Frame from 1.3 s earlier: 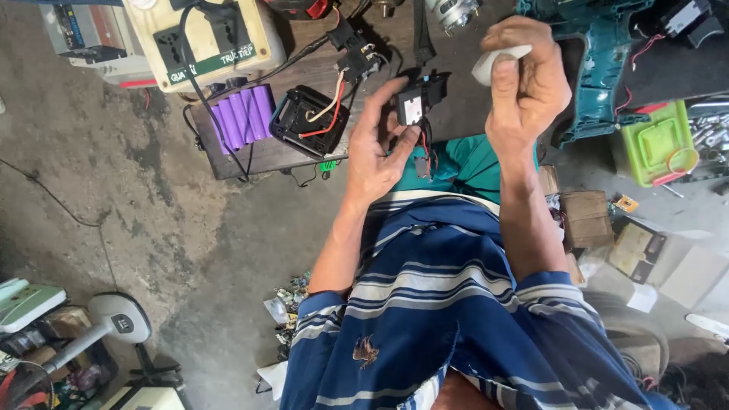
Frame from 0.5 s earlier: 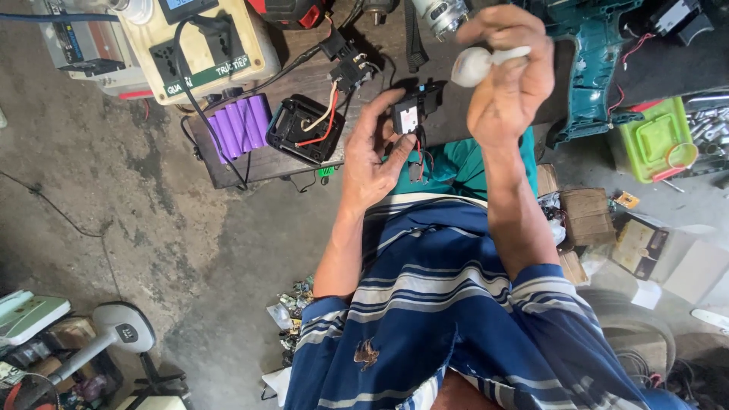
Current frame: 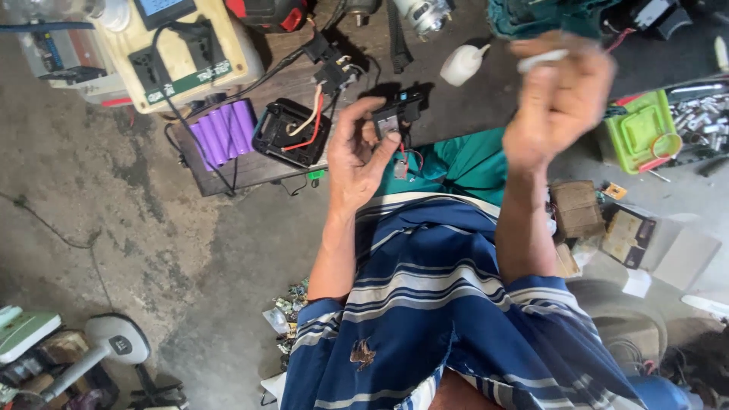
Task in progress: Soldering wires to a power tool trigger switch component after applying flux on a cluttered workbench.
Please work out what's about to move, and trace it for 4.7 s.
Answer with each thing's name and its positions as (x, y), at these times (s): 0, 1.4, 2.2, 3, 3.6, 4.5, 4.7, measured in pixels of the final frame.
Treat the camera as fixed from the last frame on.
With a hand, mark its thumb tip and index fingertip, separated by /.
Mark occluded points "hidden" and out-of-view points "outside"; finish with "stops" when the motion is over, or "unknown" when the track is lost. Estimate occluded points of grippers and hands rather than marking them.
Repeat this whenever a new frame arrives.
black trigger switch with wires: (395, 115) (389, 152) (458, 128) stops
white squeeze bottle: (461, 65) (482, 95) (583, 158) (569, 150) stops
small white nozzle cap: (542, 59) hidden (495, 64) stops
left hand: (395, 132)/(381, 103) (391, 160)/(374, 148) (462, 137)/(444, 124) stops
right hand: (547, 67)/(562, 44) (460, 107)/(497, 75) (562, 185)/(620, 116) (539, 165)/(592, 126) (534, 161)/(581, 129) stops

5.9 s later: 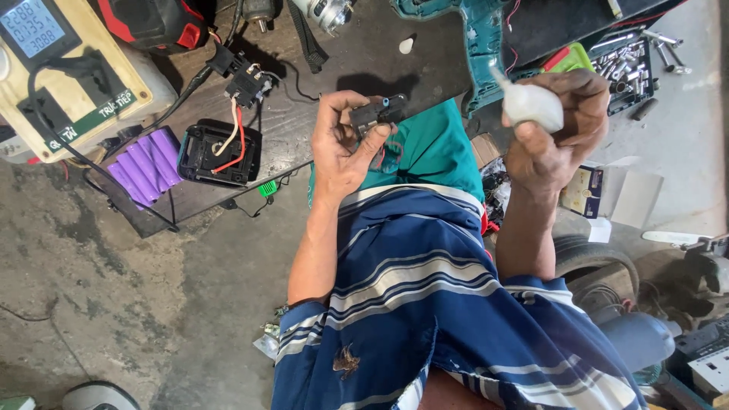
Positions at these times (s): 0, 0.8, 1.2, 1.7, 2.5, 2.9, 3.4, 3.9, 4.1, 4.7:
black trigger switch with wires: (377, 113) (372, 111) (370, 110) (380, 133) (374, 134) (348, 149) (301, 179) (300, 152) (308, 151) (312, 151)
white squeeze bottle: (532, 107) (522, 116) (502, 124) (502, 126) (493, 130) (491, 116) (342, 87) stops
small white nozzle cap: (406, 46) (406, 46) (406, 46) (406, 46) (406, 46) (406, 46) (406, 46) (403, 44) (399, 63) (342, 82)
left hand: (385, 129)/(363, 107) (381, 130)/(365, 105) (377, 123)/(364, 99) (387, 131)/(374, 121) (384, 133)/(370, 124) (372, 149)/(351, 137) (318, 183)/(298, 175) (317, 158)/(299, 149) (322, 158)/(304, 147) (327, 156)/(309, 146)
right hand: (525, 129)/(556, 96) (508, 132)/(528, 94) (490, 137)/(518, 108) (486, 142)/(523, 113) (477, 144)/(514, 116) (477, 128)/(508, 101) (339, 107)/(356, 61) (403, 46)/(403, 36) (396, 69)/(411, 40) (345, 88)/(334, 58)

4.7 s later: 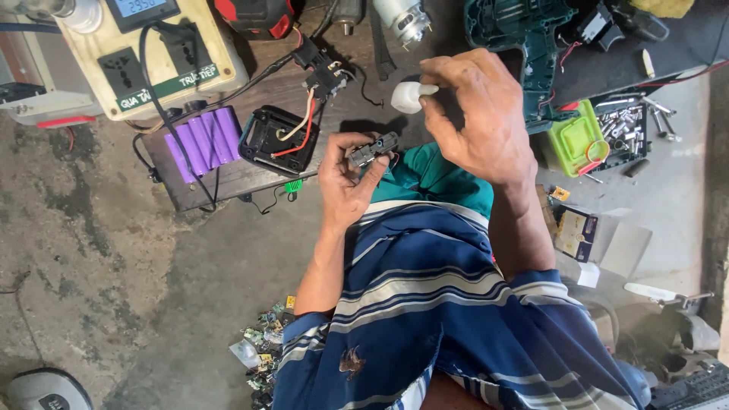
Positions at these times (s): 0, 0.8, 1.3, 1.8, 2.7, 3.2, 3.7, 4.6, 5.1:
black trigger switch with wires: (371, 150) (369, 155) (360, 154) (355, 160) (438, 109) (439, 110) (444, 112) (440, 130) (443, 128)
white squeeze bottle: (407, 97) outside hidden hidden outside hidden hidden hidden hidden
small white nozzle cap: (427, 89) outside hidden hidden outside hidden hidden hidden hidden
black plastic slider bar: hidden hidden hidden hidden hidden hidden (563, 11) (483, 87) (444, 125)
left hand: (385, 157)/(369, 145) (382, 159)/(366, 142) (379, 157)/(367, 141) (371, 168)/(353, 153) (454, 122)/(434, 102) (452, 116)/(440, 94) (452, 124)/(446, 103) (445, 140)/(435, 121) (447, 138)/(435, 121)
right hand: (425, 95)/(428, 66) outside unknown

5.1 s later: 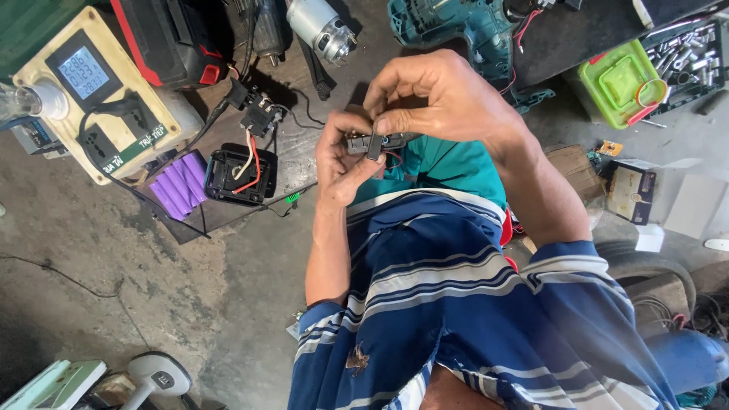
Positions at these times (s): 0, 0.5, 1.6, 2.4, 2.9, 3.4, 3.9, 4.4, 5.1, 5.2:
black plastic slider bar: (376, 140) (367, 142) (373, 145) (373, 142) (376, 141) (435, 43) (373, 139) (377, 141) (415, 102) (433, 96)
right hand: (374, 132)/(368, 109) (364, 164)/(354, 114) (370, 169)/(366, 125) (368, 166)/(368, 123) (370, 168)/(372, 120) (473, 37)/(408, 49) (369, 171)/(369, 116) (373, 165)/(372, 120) (419, 137)/(398, 83) (435, 126)/(417, 69)

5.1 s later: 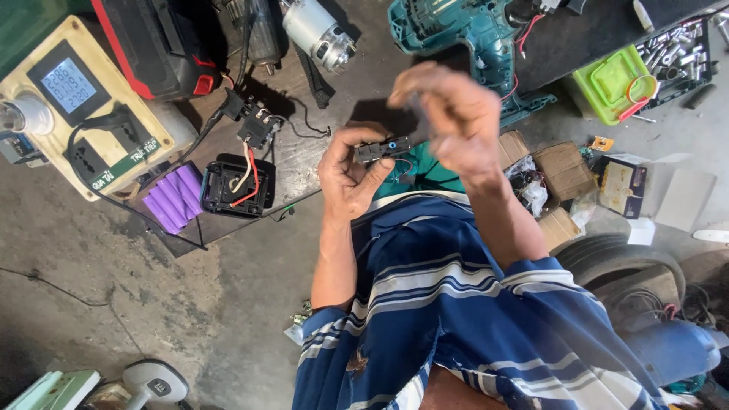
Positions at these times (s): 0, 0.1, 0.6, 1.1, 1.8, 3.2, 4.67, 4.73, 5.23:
black trigger switch with wires: (382, 149) (380, 145) (378, 145) (378, 147) (380, 148) (374, 147) (376, 165) (375, 165) (371, 153)
black plastic slider bar: (421, 116) (441, 110) (414, 144) (412, 145) (424, 147) (462, 145) (456, 168) (461, 166) hidden
left hand: (390, 158)/(380, 139) (386, 155)/(377, 135) (388, 153)/(379, 131) (388, 152)/(379, 132) (391, 153)/(380, 132) (381, 150)/(378, 137) (386, 167)/(366, 162) (386, 167)/(364, 163) (383, 157)/(361, 148)
right hand: (427, 152)/(404, 96) (444, 141)/(424, 83) (413, 174)/(403, 111) (414, 177)/(401, 115) (417, 181)/(407, 118) (457, 130)/(456, 117) (417, 163)/(415, 140) (424, 162)/(424, 139) (487, 125)/(490, 108)

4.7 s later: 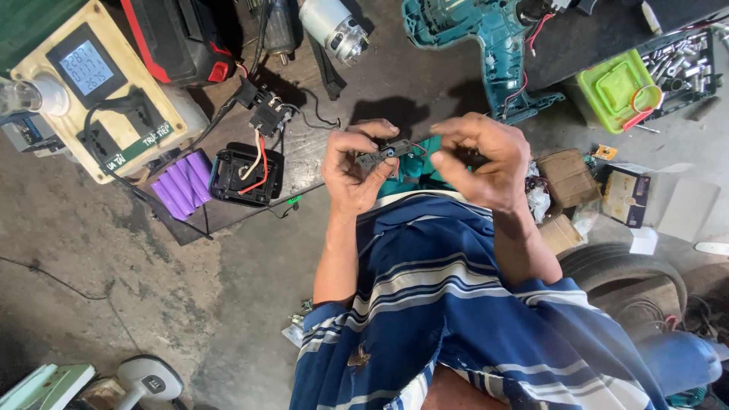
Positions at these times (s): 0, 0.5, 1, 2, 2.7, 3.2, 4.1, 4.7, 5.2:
black trigger switch with wires: (384, 154) (380, 141) (397, 76) (407, 81) (398, 106) (405, 129) (396, 143) (496, 95) (521, 40)
left hand: (394, 156)/(373, 152) (392, 145)/(370, 135) (407, 81)/(387, 61) (397, 110)/(386, 67) (398, 135)/(371, 97) (408, 160)/(378, 120) (396, 176)/(367, 138) (480, 126)/(475, 80) (506, 72)/(509, 27)
right hand: (432, 153)/(433, 129) (496, 114)/(500, 98) outside outside/(597, 2) (514, 91)/(524, 80) (449, 176)/(458, 157) (456, 172)/(451, 151) (514, 138)/(529, 97) (538, 80)/(537, 66)

